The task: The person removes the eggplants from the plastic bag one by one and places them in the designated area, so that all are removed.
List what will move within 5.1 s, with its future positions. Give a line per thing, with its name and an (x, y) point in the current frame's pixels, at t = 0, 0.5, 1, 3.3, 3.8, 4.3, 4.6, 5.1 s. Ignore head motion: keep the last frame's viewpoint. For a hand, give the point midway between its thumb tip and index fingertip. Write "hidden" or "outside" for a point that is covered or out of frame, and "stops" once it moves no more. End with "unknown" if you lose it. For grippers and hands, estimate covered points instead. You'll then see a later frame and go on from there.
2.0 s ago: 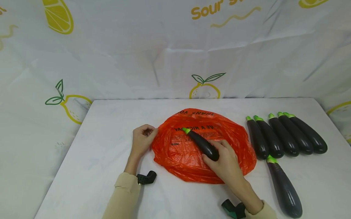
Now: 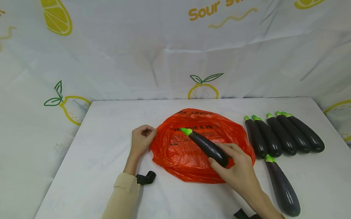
dark purple eggplant with green stem: (207, 147) (220, 148) (248, 150) (306, 185) (303, 183) stops
right hand: (216, 153) (230, 154) (258, 158) (329, 201) (320, 195) unknown

